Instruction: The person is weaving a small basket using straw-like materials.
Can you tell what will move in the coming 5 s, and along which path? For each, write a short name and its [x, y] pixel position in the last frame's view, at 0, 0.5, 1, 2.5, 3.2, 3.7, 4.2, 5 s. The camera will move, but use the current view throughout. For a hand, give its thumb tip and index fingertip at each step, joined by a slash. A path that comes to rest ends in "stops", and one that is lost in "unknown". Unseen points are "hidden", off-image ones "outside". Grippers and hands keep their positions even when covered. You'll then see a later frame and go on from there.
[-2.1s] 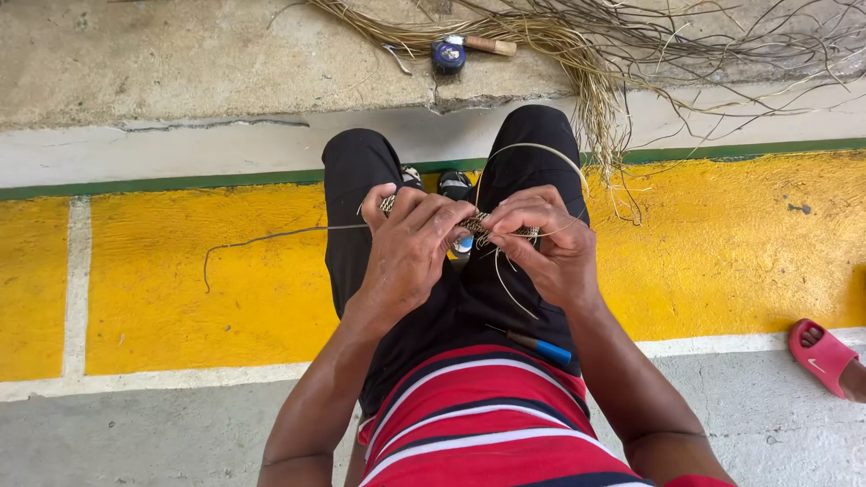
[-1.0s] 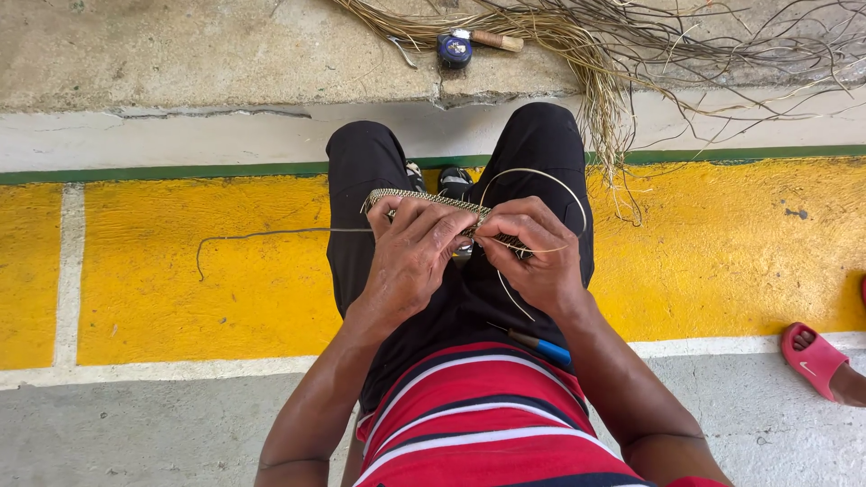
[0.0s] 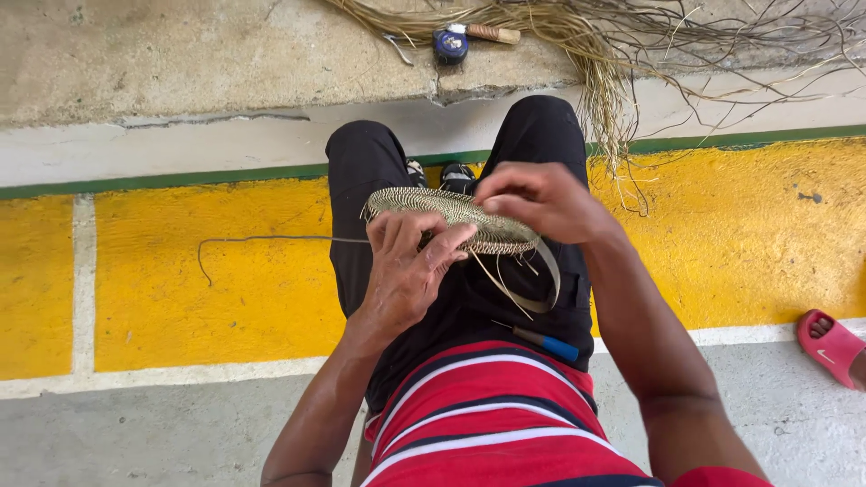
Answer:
pale straw weaving strand: [552, 295] [462, 199] [453, 153] [539, 130] [519, 125] [551, 104] [536, 121] [533, 119]
left hand: [462, 256]/[474, 228] [461, 261]/[473, 233] [466, 262]/[475, 243] [422, 246]/[415, 232] [445, 243]/[432, 229] [463, 257]/[444, 231] [450, 249]/[450, 232] [468, 252]/[475, 222]
right hand: [495, 211]/[491, 207] [485, 151]/[481, 153] [454, 83]/[469, 102] [495, 256]/[477, 232] [509, 269]/[480, 251] [507, 250]/[500, 213] [505, 244]/[494, 227] [477, 207]/[462, 210]

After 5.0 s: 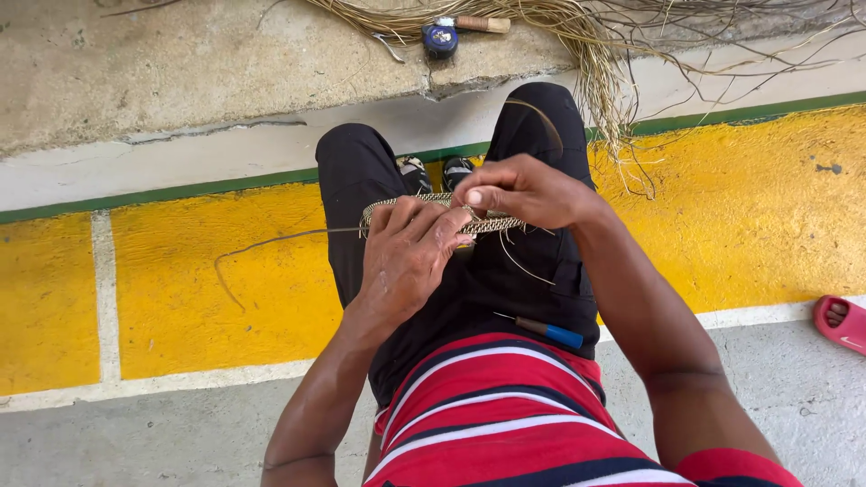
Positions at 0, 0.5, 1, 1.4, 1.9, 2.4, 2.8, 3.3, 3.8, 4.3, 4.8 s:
pale straw weaving strand: [521, 104] [509, 170] [532, 152] [550, 214] [524, 289] [448, 199] [444, 187] [450, 109] [520, 134] [519, 163] [535, 222]
left hand: [463, 243]/[467, 213] [446, 235]/[473, 206] [451, 245]/[469, 216] [453, 244]/[465, 219] [446, 253]/[468, 230] [450, 252]/[468, 227] [453, 248]/[471, 226] [453, 227]/[448, 193] [456, 232]/[462, 205] [457, 236]/[463, 207] [459, 245]/[465, 212]
right hand: [471, 197]/[457, 202] [671, 257]/[683, 241] [495, 227]/[498, 215] [475, 236]/[478, 224] [483, 215]/[472, 210] [457, 137]/[450, 148] [426, 124]/[452, 143] outside [490, 212]/[492, 197] [477, 219]/[482, 208] [468, 237]/[472, 222]

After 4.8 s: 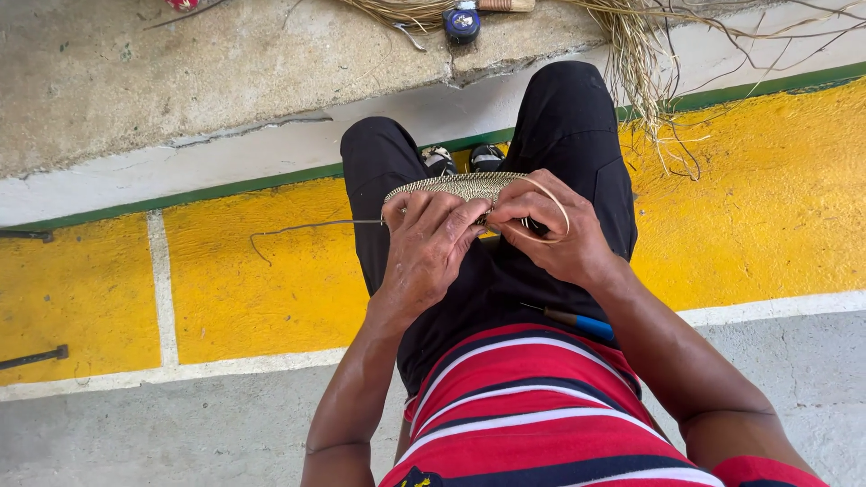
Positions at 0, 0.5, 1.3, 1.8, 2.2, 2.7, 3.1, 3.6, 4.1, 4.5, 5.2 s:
pale straw weaving strand: [563, 210] [556, 284] [507, 240] [459, 145] [507, 136] [523, 128] [533, 147] [537, 290] [496, 216] [465, 160] [463, 112]
left hand: [484, 236]/[488, 203] [478, 249]/[490, 223] [484, 242]/[493, 216] [483, 235]/[488, 213] [476, 227]/[471, 194] [482, 230]/[477, 198] [480, 233]/[480, 202] [484, 248]/[486, 218] [479, 248]/[482, 218] [483, 246]/[486, 220] [478, 244]/[463, 204]
right hand: [494, 227]/[497, 213] [515, 211]/[502, 204] [466, 186]/[466, 184] [451, 63]/[463, 75] [556, 208]/[541, 186] [495, 214]/[495, 199] [491, 220]/[494, 209] [488, 213]/[470, 206] [487, 163]/[479, 167] [454, 98]/[479, 116] [483, 216]/[475, 188]

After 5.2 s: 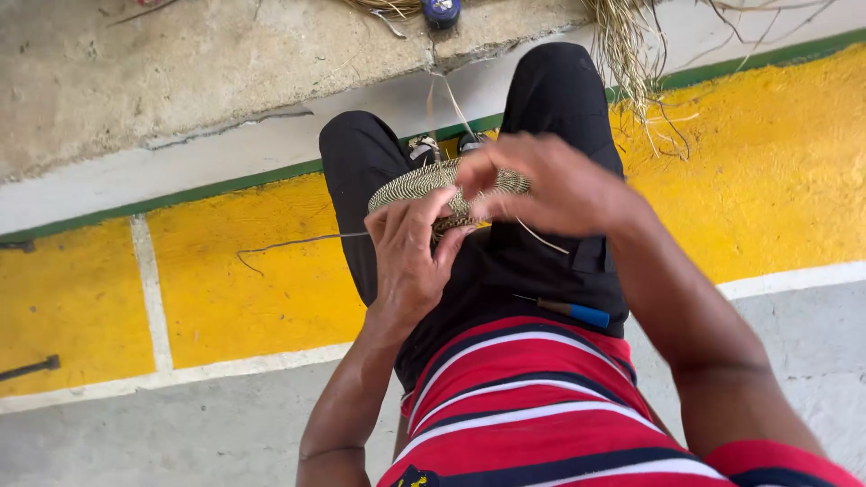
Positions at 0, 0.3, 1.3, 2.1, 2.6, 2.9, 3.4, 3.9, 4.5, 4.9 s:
pale straw weaving strand: [449, 92] [449, 132] [462, 119] [457, 110] [456, 105] [460, 89] [531, 248] [512, 184] [510, 145] [520, 158]
left hand: [469, 230]/[453, 190] [466, 247]/[450, 216] [458, 235]/[433, 219] [473, 230]/[432, 233] [478, 231]/[469, 209] [475, 223]/[473, 206] [472, 224]/[478, 202] [463, 214]/[479, 186] stops
right hand: [474, 202]/[464, 173] [505, 221]/[492, 213] [507, 222]/[492, 208] [505, 219]/[490, 214] [503, 215]/[490, 176] [479, 178]/[481, 192] [473, 193]/[473, 180] [552, 178]/[539, 180] [503, 204]/[504, 194] [499, 208]/[505, 199]

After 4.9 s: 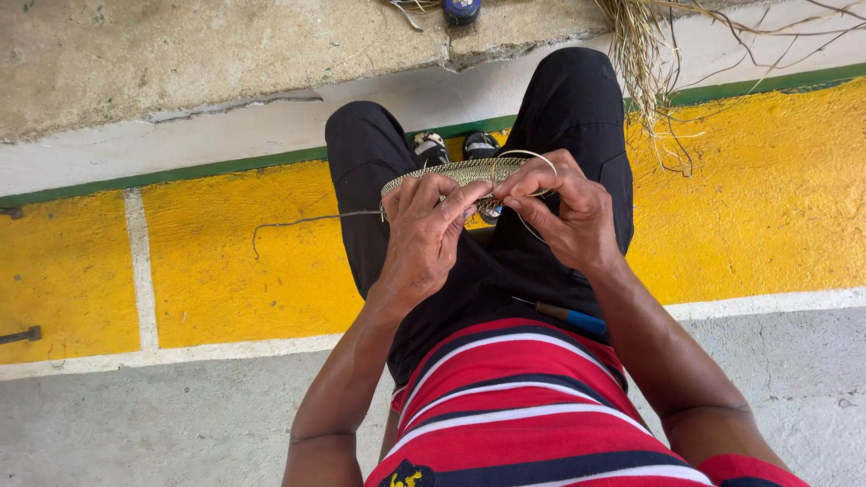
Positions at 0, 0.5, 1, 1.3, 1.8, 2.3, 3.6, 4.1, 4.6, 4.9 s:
pale straw weaving strand: [532, 153] [538, 154] [544, 195] [525, 204] [515, 253] [501, 229] [527, 150] [528, 153] [518, 205] [528, 240]
left hand: [469, 213]/[488, 186] [467, 212]/[488, 183] [469, 214]/[488, 182] [467, 228]/[487, 201] [463, 230]/[488, 207] [473, 224]/[495, 204] [474, 206]/[482, 184] [475, 210]/[481, 186] [471, 220]/[481, 197] [471, 224]/[486, 203]
right hand: [507, 202]/[514, 193] [506, 200]/[515, 191] [496, 213]/[502, 203] [495, 231]/[496, 219] [475, 193]/[467, 189] [465, 171]/[494, 171] [497, 212]/[501, 200] [495, 210]/[499, 196] [505, 216]/[496, 202] [480, 210]/[464, 203]

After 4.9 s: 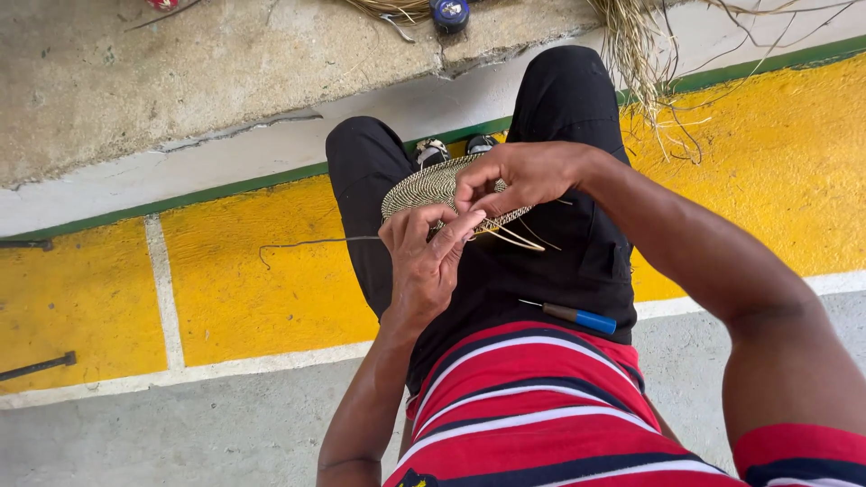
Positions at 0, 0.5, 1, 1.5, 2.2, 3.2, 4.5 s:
pale straw weaving strand: [529, 245] [489, 209] [449, 171] [478, 140] [498, 172] [454, 143] [469, 142]
left hand: [470, 234]/[481, 213] [472, 224]/[483, 202] [468, 222]/[478, 207] [473, 225]/[468, 195] [474, 228]/[467, 196] [475, 236]/[476, 219] [458, 237]/[450, 228]
right hand: [479, 218]/[463, 213] [463, 188]/[457, 186] [422, 112]/[451, 117] [485, 212]/[485, 184] [483, 217]/[483, 207] [469, 177]/[457, 165] [509, 233]/[505, 219]

